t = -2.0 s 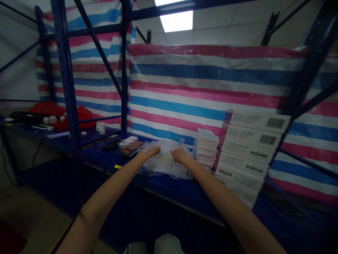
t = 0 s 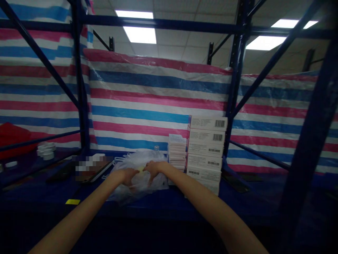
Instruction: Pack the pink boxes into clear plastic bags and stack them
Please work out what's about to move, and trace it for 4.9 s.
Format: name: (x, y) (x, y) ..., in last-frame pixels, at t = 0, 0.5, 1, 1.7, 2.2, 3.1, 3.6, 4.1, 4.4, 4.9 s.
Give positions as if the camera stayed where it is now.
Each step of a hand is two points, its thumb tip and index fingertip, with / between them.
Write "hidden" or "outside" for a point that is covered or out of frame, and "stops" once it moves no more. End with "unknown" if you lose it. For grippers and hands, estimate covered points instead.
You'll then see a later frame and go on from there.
pink and white box: (208, 123) (208, 123) (209, 123) (214, 118) (177, 134) (141, 172) (137, 170) (139, 170) (138, 173) (138, 178)
clear plastic bag: (141, 174) (138, 182) (138, 182) (138, 182) (138, 182) (138, 182) (134, 181) (135, 180) (135, 177) (134, 175)
right hand: (153, 187)/(144, 174) (168, 129)/(166, 112) (194, 119)/(211, 103) (206, 113)/(214, 110) (185, 121)/(174, 119) (143, 181)/(140, 167) (140, 177)/(136, 165) (143, 175)/(138, 165) (141, 177)/(137, 168) (161, 163)/(159, 166)

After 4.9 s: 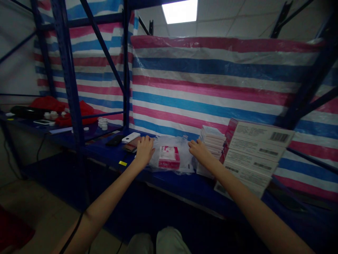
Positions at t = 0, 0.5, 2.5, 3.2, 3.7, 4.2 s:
left hand: (154, 146)/(154, 141) (159, 141)/(156, 140) (178, 142)/(180, 142) (173, 142)/(170, 133) (172, 150)/(173, 141) (169, 146)/(169, 150)
right hand: (193, 151)/(190, 153) (182, 143)/(183, 144) (170, 146)/(171, 148) (175, 143)/(170, 145) (179, 141)/(174, 144) (173, 147)/(171, 149)

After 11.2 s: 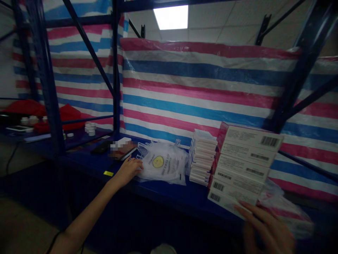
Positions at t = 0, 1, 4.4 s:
left hand: (141, 170)/(144, 168) (140, 169)/(144, 168) (162, 167)/(162, 165)
right hand: (244, 218)/(242, 202) (178, 174)/(168, 169) (170, 161)/(163, 152)

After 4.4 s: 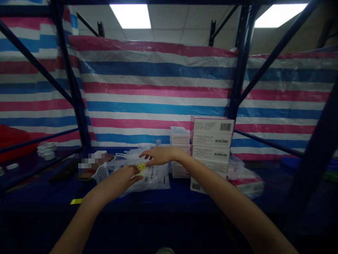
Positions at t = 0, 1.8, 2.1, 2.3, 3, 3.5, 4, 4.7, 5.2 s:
pink and white box: (212, 126) (206, 134) (113, 189) (109, 182) (125, 166) (128, 166) (129, 160) (148, 167) (140, 176)
clear plastic bag: (142, 169) (138, 173) (147, 187) (132, 185) (131, 177) (125, 179) (138, 177) (142, 172) (139, 172)
left hand: (141, 175)/(141, 173) (117, 190)/(115, 186) (103, 162)/(104, 168) (101, 160)/(101, 166) (107, 166)/(115, 160) (111, 165)/(109, 158) (132, 181)/(132, 174) (137, 191)/(137, 190) (120, 178)/(126, 173)
right hand: (147, 167)/(141, 159) (204, 162)/(203, 119) (135, 192)/(123, 158) (124, 185)/(110, 164) (137, 170)/(129, 150) (133, 172)/(125, 161) (138, 163)/(133, 149) (133, 173)/(130, 166) (143, 173)/(143, 167)

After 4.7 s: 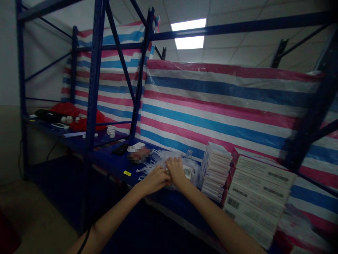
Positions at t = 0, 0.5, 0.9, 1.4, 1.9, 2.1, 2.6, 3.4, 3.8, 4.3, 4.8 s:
pink and white box: (182, 170) (175, 175) stops
left hand: (171, 186)/(170, 185) (158, 169)/(163, 167) (155, 157)/(156, 159) (168, 155)/(165, 154) (166, 147)/(164, 149) (181, 152)/(179, 153) (183, 161)/(182, 153) (176, 161)/(178, 160) (176, 161)/(177, 162) (177, 161)/(177, 161) (174, 155)/(172, 157)
right hand: (167, 170)/(166, 163) (178, 173)/(178, 168) (195, 172)/(195, 173) (191, 153)/(187, 155) (186, 157)/(182, 150) (174, 160)/(174, 154) (183, 153)/(179, 156) (178, 162)/(176, 159) (179, 163)/(175, 157) (177, 163)/(174, 158) (185, 170)/(183, 168)

